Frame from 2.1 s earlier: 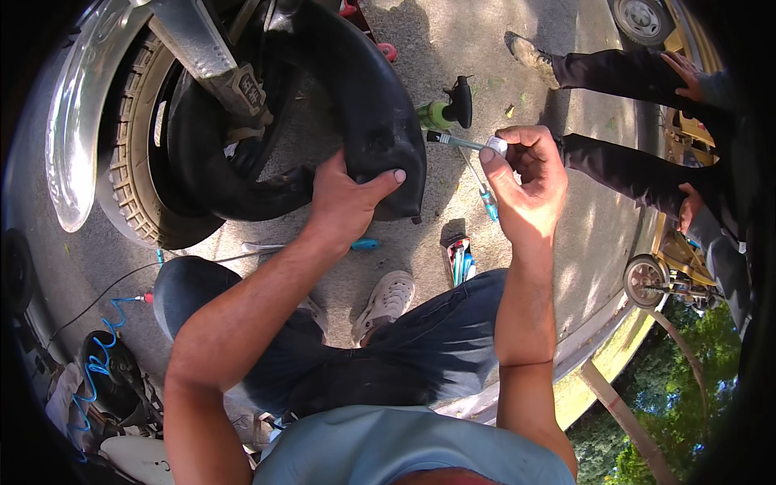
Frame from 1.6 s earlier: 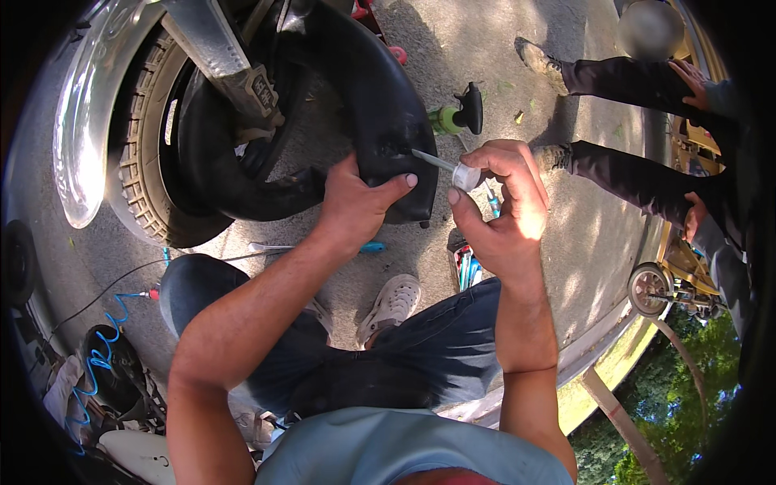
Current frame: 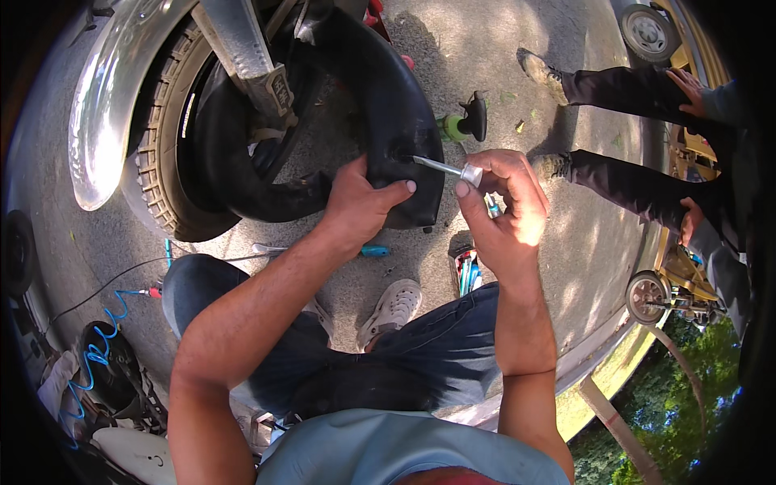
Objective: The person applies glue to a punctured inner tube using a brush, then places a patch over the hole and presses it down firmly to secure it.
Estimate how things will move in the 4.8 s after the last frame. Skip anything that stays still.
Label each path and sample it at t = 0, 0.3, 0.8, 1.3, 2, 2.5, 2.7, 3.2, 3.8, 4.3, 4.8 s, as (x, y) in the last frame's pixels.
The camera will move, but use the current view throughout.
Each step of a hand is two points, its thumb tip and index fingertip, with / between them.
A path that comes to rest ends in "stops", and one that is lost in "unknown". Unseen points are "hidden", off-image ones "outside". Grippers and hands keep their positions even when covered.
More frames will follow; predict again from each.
black rubber inner tube: (393, 112) (393, 112) (391, 110) (391, 108) (405, 113) (411, 104) stops
white cap with glue brush: (455, 170) (452, 170) (458, 148) (474, 146) (476, 180) (486, 194) (485, 206) (560, 177) (514, 238) (466, 208) (483, 190)
metal glue can with blue and white label: hidden hidden hidden hidden (381, 204) (381, 204) (379, 207) (413, 221) (421, 200) (421, 199) (403, 180)
left hand: (413, 187)/(406, 164) (412, 187)/(407, 164) (409, 187)/(406, 164) (409, 186)/(406, 162) (385, 164)/(386, 134) (374, 211)/(373, 190) (363, 227)/(380, 192) (402, 240)/(409, 194) (401, 221)/(421, 163) (411, 225)/(433, 165) (381, 202)/(412, 142)
right hand: (464, 183)/(476, 164) (465, 171)/(481, 161) (470, 152)/(484, 148) (482, 154)/(499, 151) (491, 178)/(501, 170) (495, 195)/(505, 186) (490, 206)/(498, 193) (554, 185)/(577, 173) (509, 249)/(543, 223) (457, 219)/(472, 189) (479, 204)/(499, 177)

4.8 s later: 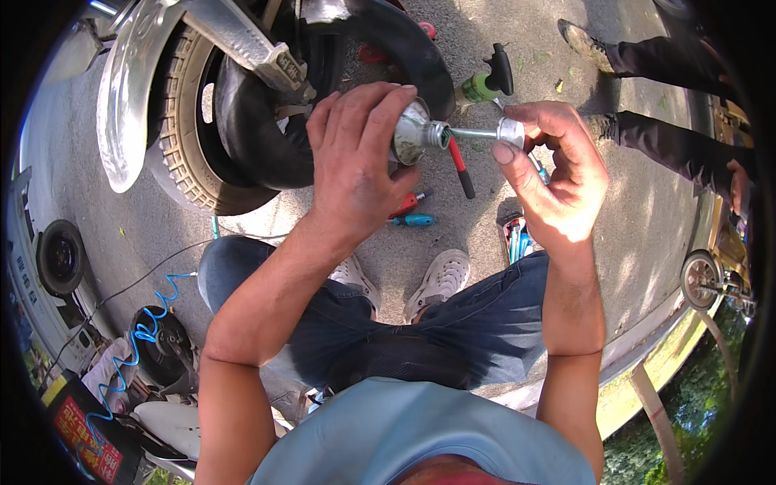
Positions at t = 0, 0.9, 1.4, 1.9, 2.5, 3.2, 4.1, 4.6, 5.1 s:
black rubber inner tube: (422, 67) (422, 67) (422, 67) (422, 67) (422, 67) (422, 67) (422, 67) (422, 67) (429, 88)
white cap with glue brush: (495, 133) (486, 128) (497, 119) (505, 117) (500, 133) (512, 134) (553, 84) (567, 82) (571, 85)
metal glue can with blue and white label: (409, 132) (405, 122) (406, 118) (407, 118) (404, 115) (412, 117) (446, 207) stops
left hand: (400, 162)/(414, 94) (397, 151)/(405, 84) (401, 149)/(399, 80) (402, 144)/(399, 79) (399, 145)/(399, 76) (406, 145)/(409, 80) (440, 224)/(444, 193) (417, 71)/(414, 55) (415, 75)/(391, 46)
right hand: (493, 149)/(510, 118) (488, 142)/(504, 115) (520, 121)/(527, 103) (530, 115)/(537, 101) (520, 161)/(522, 126) (538, 157)/(535, 125) (575, 92)/(573, 90) (592, 94)/(584, 84) (594, 96)/(587, 85)

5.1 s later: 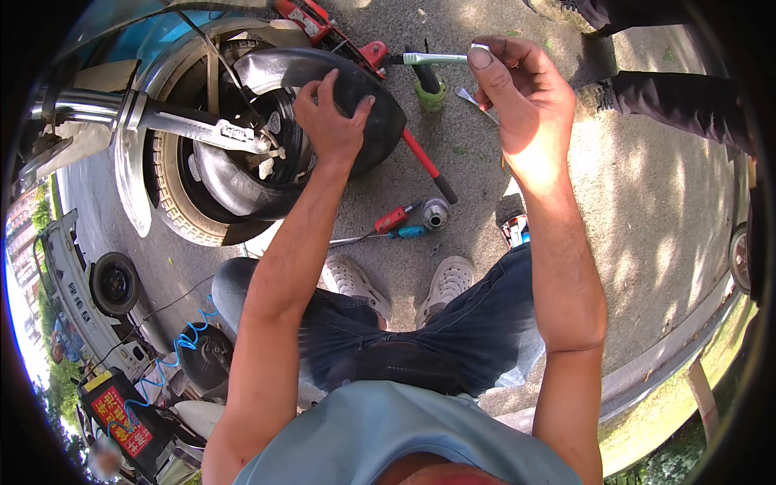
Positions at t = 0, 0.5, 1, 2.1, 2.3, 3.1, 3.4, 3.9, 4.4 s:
black rubber inner tube: (373, 107) (344, 112) (311, 123) stops
white cap with glue brush: (444, 58) (408, 80) (358, 125) (334, 134) (332, 136) (322, 154) (322, 152) (332, 149) (330, 147)
left hand: (358, 98)/(326, 80) (318, 127)/(336, 105) (343, 158)/(325, 134) (352, 163)/(321, 135) stops
right hand: (471, 57)/(474, 48) (436, 71)/(438, 61) (375, 135)/(390, 100) (341, 147)/(347, 121) (346, 153)/(338, 123) (358, 167)/(312, 150) (357, 168)/(310, 153) (372, 161)/(320, 146) (365, 163)/(317, 147)

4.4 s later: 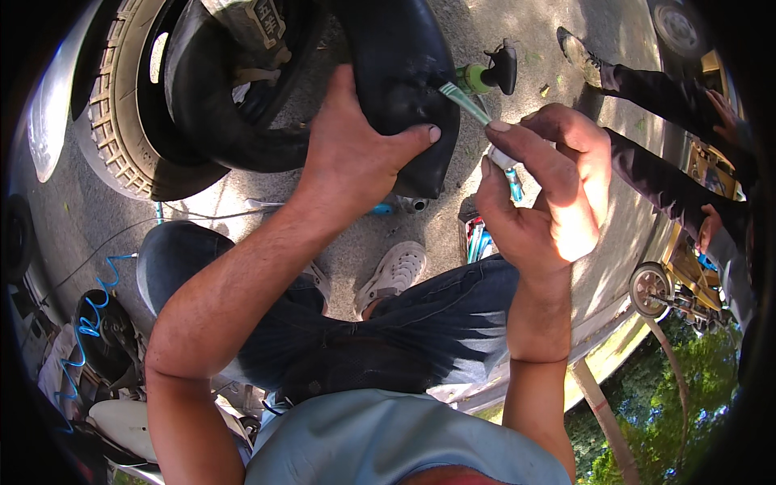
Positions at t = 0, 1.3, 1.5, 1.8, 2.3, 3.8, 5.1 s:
black rubber inner tube: (400, 61) (400, 57) (399, 61) (399, 60) (395, 61) (400, 68) (438, 65)
white cap with glue brush: (479, 119) (469, 108) (447, 114) (479, 110) (464, 94) (512, 89) (417, 200)
left hand: (435, 132)/(383, 76) (431, 134)/(381, 78) (429, 136)/(379, 80) (431, 136)/(382, 78) (428, 137)/(380, 80) (433, 131)/(388, 77) (405, 48)/(394, 42)
right hand: (495, 154)/(501, 121) (486, 159)/(478, 119) (469, 155)/(461, 116) (476, 133)/(504, 91) (473, 110)/(500, 81) (545, 95)/(551, 90) (417, 214)/(421, 203)

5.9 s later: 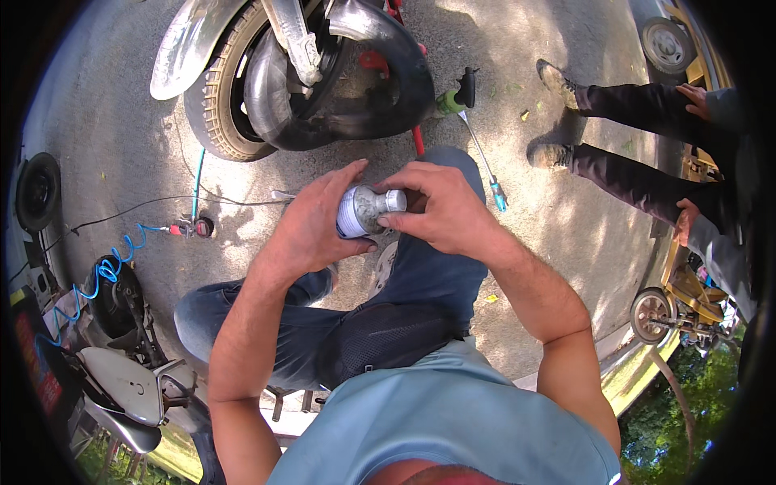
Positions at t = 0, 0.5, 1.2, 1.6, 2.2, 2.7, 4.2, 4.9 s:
white cap with glue brush: (394, 201) (368, 248) (371, 259) (365, 314) (381, 334) hidden (389, 279) (362, 313)
metal glue can with blue and white label: (359, 211) (333, 251) (339, 263) (334, 312) (360, 324) (364, 263) (354, 280) (324, 315)
left hand: (365, 243)/(360, 167) (351, 299)/(330, 223) (339, 324)/(347, 240) (318, 375)/(371, 312) (351, 382)/(393, 322) (363, 305)/(351, 247) (350, 339)/(369, 269) (299, 365)/(367, 326)
right hand: (387, 220)/(387, 187) (382, 266)/(349, 239) (375, 290)/(352, 230) (385, 327)/(342, 312) (384, 327)/(348, 336) (356, 247)/(349, 220) (395, 300)/(370, 266) (378, 337)/(346, 324)

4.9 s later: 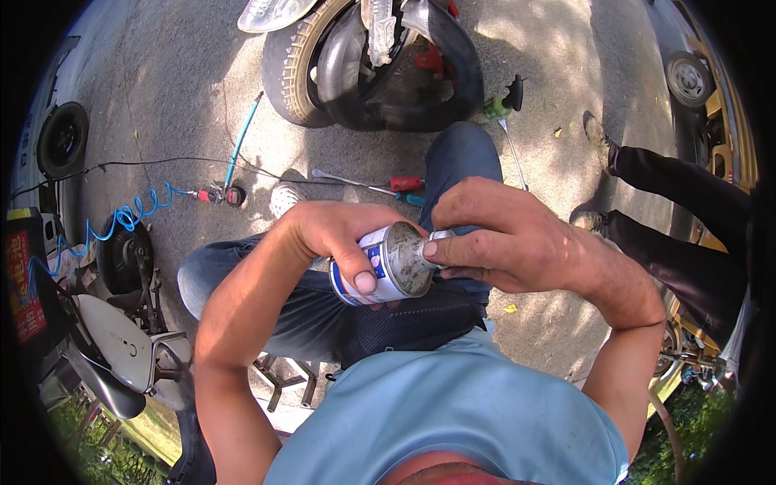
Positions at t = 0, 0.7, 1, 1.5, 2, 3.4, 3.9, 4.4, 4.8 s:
white cap with glue brush: (441, 246) (448, 198) (432, 167) (407, 120) (386, 125) hidden hidden (555, 194) (504, 186)
metal glue can with blue and white label: (382, 266) (389, 231) (402, 191) (384, 185) (369, 176) (443, 220) (453, 260) (536, 198) (497, 185)
left hand: (363, 299)/(426, 281) (394, 267)/(428, 232) (416, 231)/(397, 181) (393, 204)/(415, 170) (388, 211)/(389, 140) (422, 183)/(394, 180) (437, 230)/(417, 224) (375, 173)/(367, 161) (367, 155)/(360, 151)
right hand: (448, 281)/(430, 249) (440, 216)/(432, 179) (414, 151)/(409, 145) (441, 140)/(433, 130) (419, 143)/(413, 140) (460, 245)/(410, 196) (460, 292)/(434, 238) (528, 200)/(547, 189) (493, 196)/(515, 185)

